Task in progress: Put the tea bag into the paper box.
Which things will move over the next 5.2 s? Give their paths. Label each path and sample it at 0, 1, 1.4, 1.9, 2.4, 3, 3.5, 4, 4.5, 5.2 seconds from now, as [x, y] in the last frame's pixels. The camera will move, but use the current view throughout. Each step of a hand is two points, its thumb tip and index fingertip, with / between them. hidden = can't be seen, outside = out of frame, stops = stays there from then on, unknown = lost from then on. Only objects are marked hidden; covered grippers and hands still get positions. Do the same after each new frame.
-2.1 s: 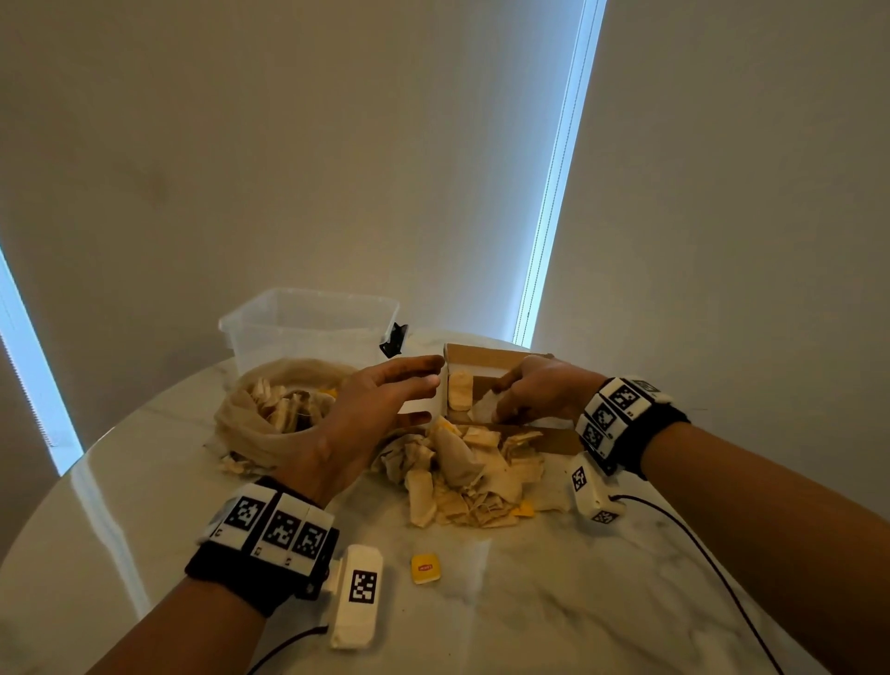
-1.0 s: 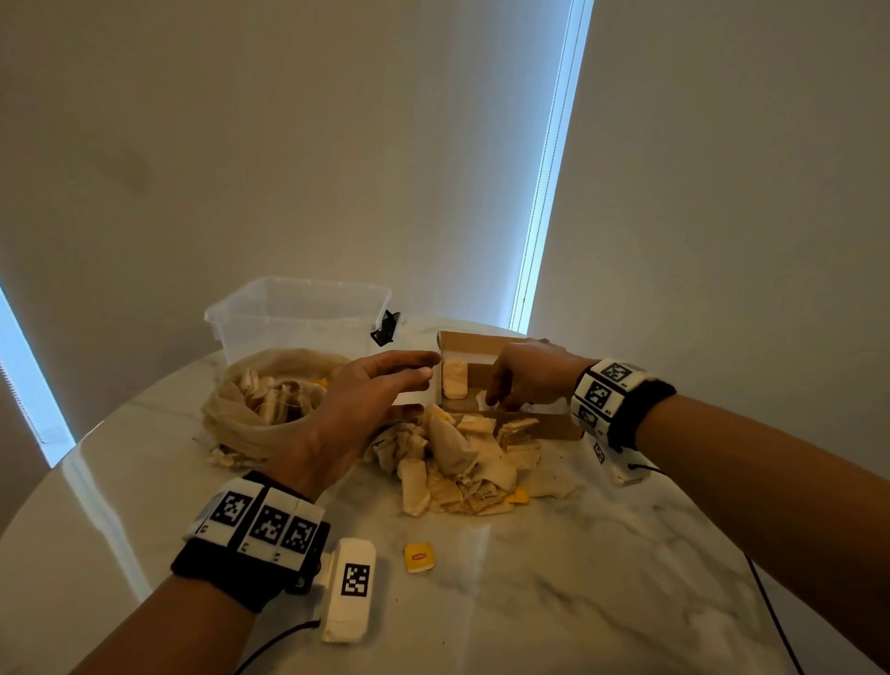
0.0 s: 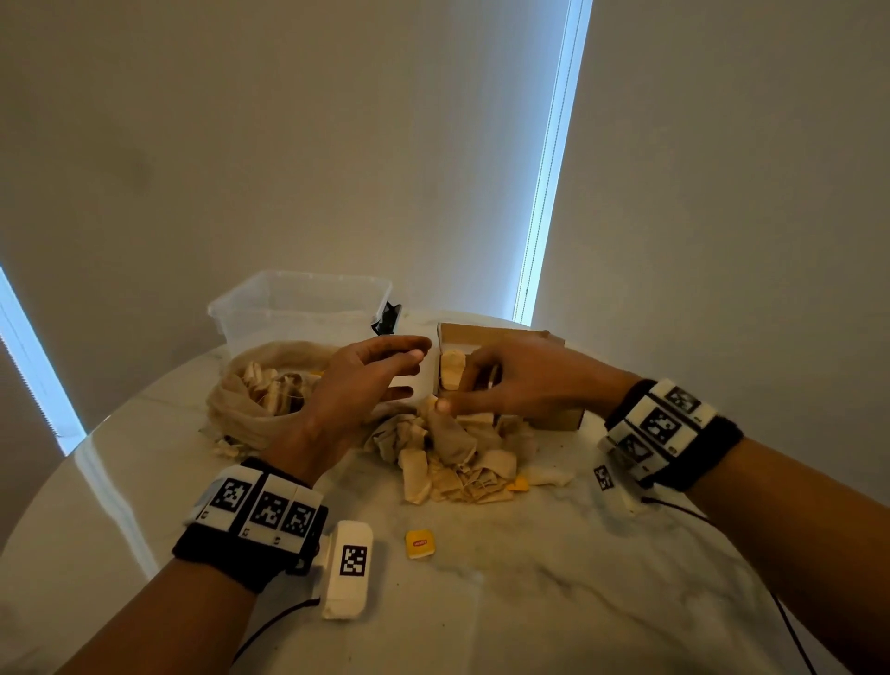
beige tea bag: [451, 436] [437, 390] [438, 382] [446, 376] [493, 353] [524, 368] [531, 370] [522, 375] hidden hidden
left hand: [414, 352]/[427, 341] [426, 371]/[426, 329] [417, 349]/[413, 334] [422, 378]/[431, 360] [419, 360]/[428, 344] [420, 362]/[429, 345] [421, 363]/[432, 347] [422, 361]/[433, 348] [401, 340]/[413, 329] [395, 309]/[411, 321]
right hand: [444, 405]/[461, 401] [441, 384]/[430, 379] [457, 367]/[438, 370] [461, 389]/[452, 343] [516, 364]/[495, 339] [539, 382]/[517, 346] [544, 366]/[533, 338] [534, 379]/[532, 378] [450, 393]/[450, 385] [434, 353]/[429, 364]

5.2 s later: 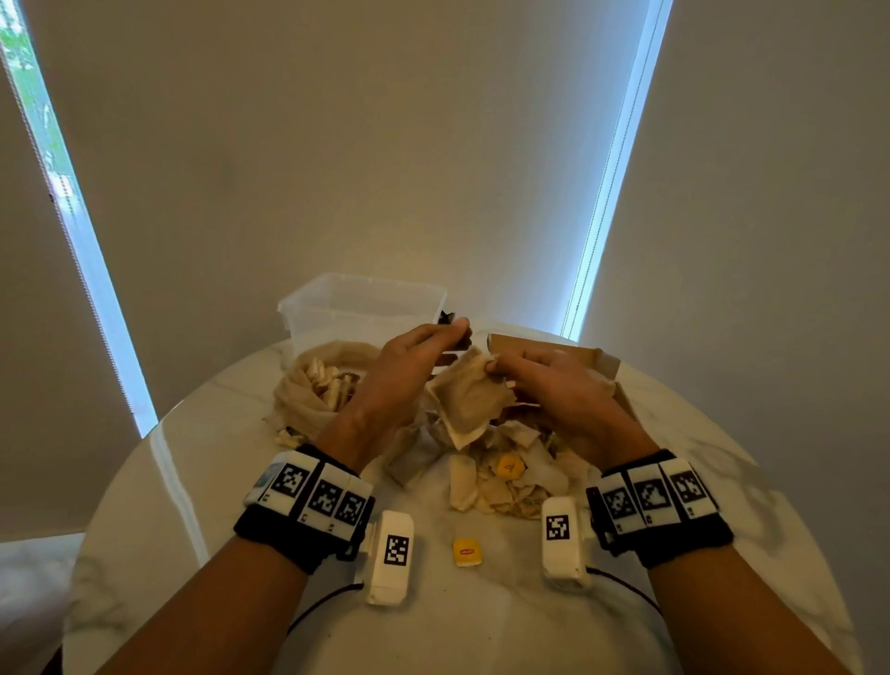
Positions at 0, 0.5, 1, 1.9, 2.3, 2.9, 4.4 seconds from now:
beige tea bag: [469, 397] [474, 376] [467, 356] [485, 380] [487, 383] [486, 388] [542, 386]
left hand: [457, 316]/[470, 329] [475, 361]/[471, 361] [449, 312]/[478, 376] [465, 366]/[460, 364] [479, 379]/[472, 380] [464, 380]/[471, 369] [473, 372]/[485, 370]
right hand: [491, 362]/[484, 372] [505, 353]/[506, 342] [488, 353]/[486, 343] [495, 379]/[483, 345] [503, 383]/[492, 364] [506, 405]/[492, 376] [568, 368]/[542, 348]

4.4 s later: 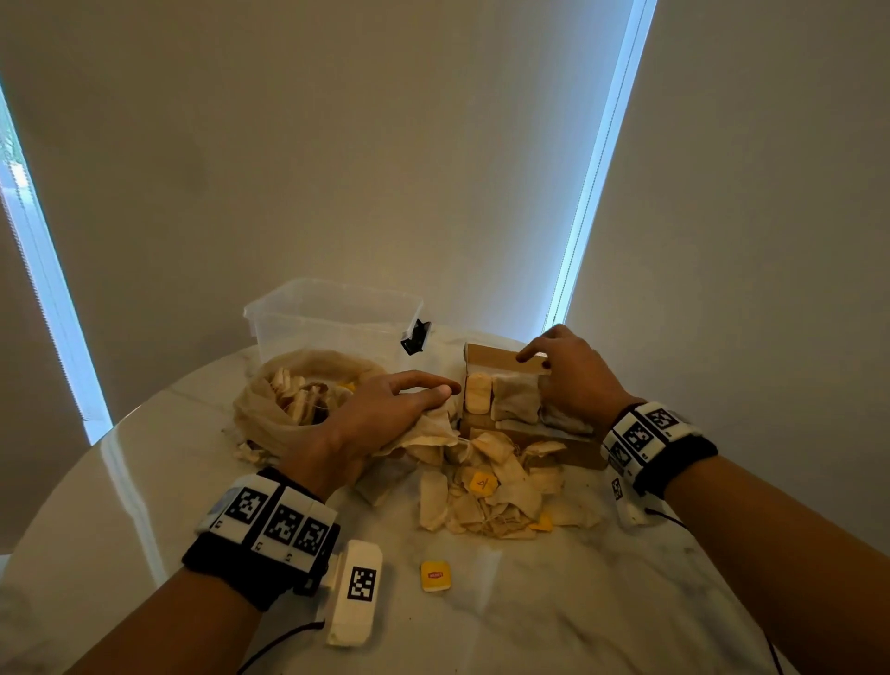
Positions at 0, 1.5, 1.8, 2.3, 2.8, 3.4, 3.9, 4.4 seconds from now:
beige tea bag: [428, 429] [430, 403] [450, 400] [482, 392] [479, 396] [482, 405] [548, 355] [555, 416]
left hand: [446, 387]/[459, 385] [423, 344]/[444, 367] [433, 367]/[448, 384] [416, 387]/[446, 381] [450, 381]/[465, 366] [456, 368]/[459, 381] [446, 381]/[444, 402] [448, 380]/[448, 399]
right hand: [544, 382]/[518, 361] [444, 382]/[441, 381] [468, 373]/[463, 370] [494, 376]/[504, 359] [459, 424]/[462, 377] [506, 372]/[490, 384] [558, 373]/[546, 345] [576, 428]/[552, 405]

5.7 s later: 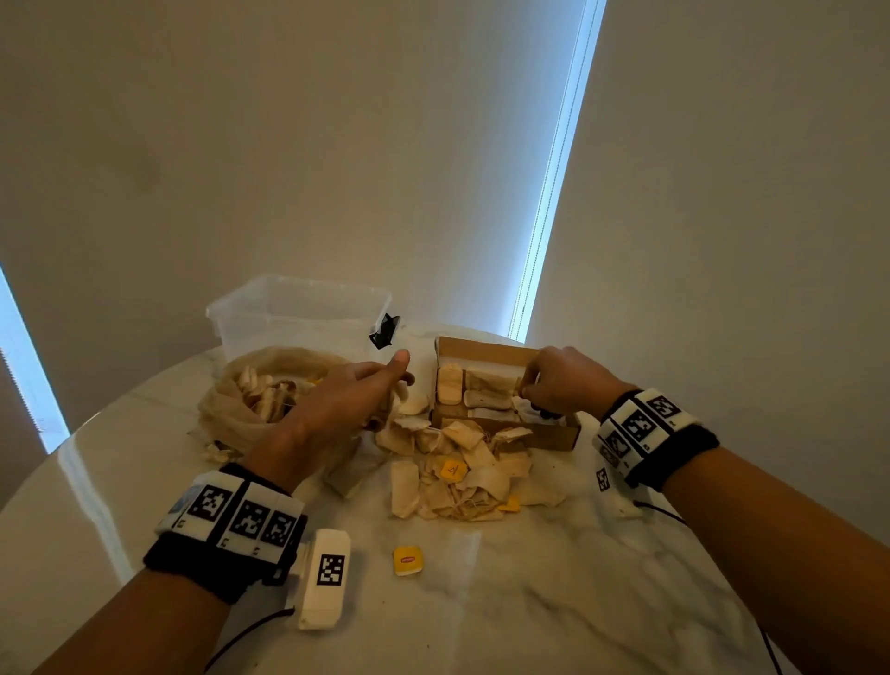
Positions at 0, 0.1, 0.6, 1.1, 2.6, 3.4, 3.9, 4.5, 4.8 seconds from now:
beige tea bag: [388, 405] [392, 398] [395, 396] [418, 391] [490, 356] [485, 405] stops
left hand: [403, 350]/[416, 381] [392, 339]/[413, 376] [399, 341]/[416, 364] [400, 380]/[411, 355] [407, 360]/[415, 370] [410, 365]/[418, 374] [411, 366]/[419, 375] [403, 358]/[413, 368] [358, 316]/[364, 322]
right hand: [527, 389]/[528, 391] [518, 398]/[523, 403] [412, 397]/[426, 377] [433, 427]/[419, 388] [509, 366]/[502, 335] [504, 415]/[484, 392] [509, 406]/[491, 380] [490, 376]/[481, 370] [423, 383]/[414, 379]

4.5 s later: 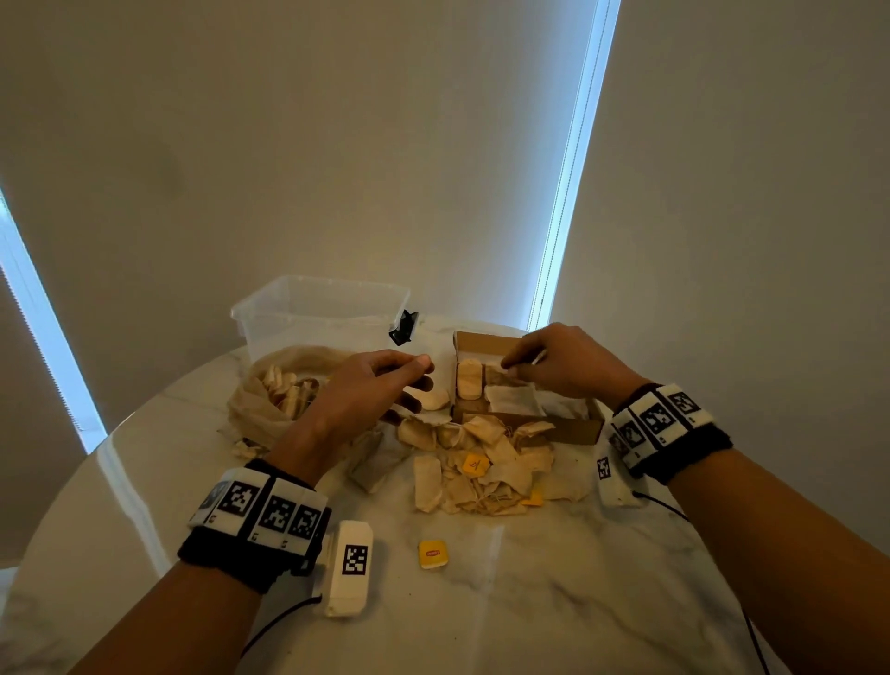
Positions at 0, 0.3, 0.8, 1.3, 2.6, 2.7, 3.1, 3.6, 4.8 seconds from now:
brownish tea bag: [375, 466] [375, 466] [375, 466] [375, 466] [375, 466] [368, 472] [378, 445] [471, 354] [454, 362]
bunch of tea bags: hidden hidden [288, 395] [279, 405] [409, 431] [416, 437] [426, 449] stops
left hand: [424, 354]/[434, 364] [378, 313]/[384, 319] [247, 400]/[284, 381] [253, 399]/[265, 366] [360, 457]/[358, 443] [367, 464]/[369, 445] [378, 446]/[355, 449] [437, 343]/[448, 358] [451, 394]/[454, 367]
right hand: [511, 370]/[502, 364] [444, 379]/[435, 375] [308, 393]/[300, 381] [309, 418]/[306, 412] [436, 417]/[421, 409] [439, 412]/[425, 403] [442, 381]/[431, 373] [464, 357]/[461, 348] [485, 380]/[459, 370]

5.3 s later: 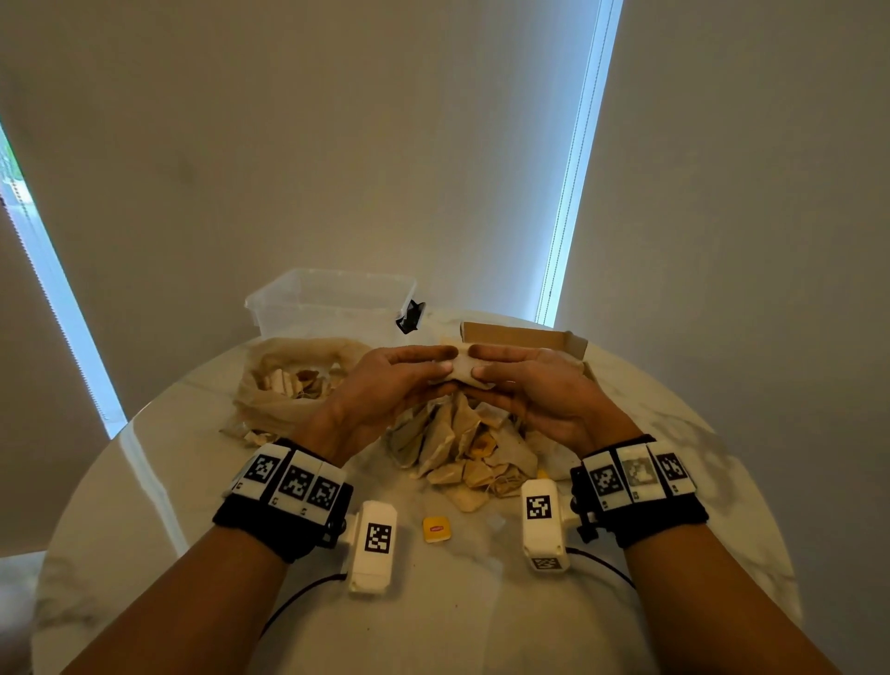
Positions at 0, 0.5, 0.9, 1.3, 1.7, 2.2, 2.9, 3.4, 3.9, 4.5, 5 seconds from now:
brownish tea bag: [467, 366] [463, 364] [553, 348] [524, 350] [508, 353] [516, 363] [505, 371] [500, 370] hidden hidden hidden
beige tea bag: hidden hidden hidden hidden hidden hidden hidden hidden [471, 372] [464, 378] [454, 384]
left hand: [446, 368]/[455, 356] [443, 359]/[448, 352] [429, 344]/[443, 344] [429, 346]/[443, 345] [426, 341]/[440, 341] [426, 344]/[440, 343] [427, 345]/[441, 344] [422, 338]/[435, 337] [449, 338]/[462, 344] [452, 374]/[456, 351] [438, 350]/[436, 324]
right hand: [481, 370]/[471, 354] [484, 369]/[471, 362] [565, 346]/[555, 334] [540, 361]/[526, 333] [511, 371]/[502, 333] [521, 375]/[512, 345] [513, 368]/[503, 355] [508, 373]/[497, 369] [482, 345]/[477, 357] [469, 388]/[462, 365] [456, 385]/[437, 381]

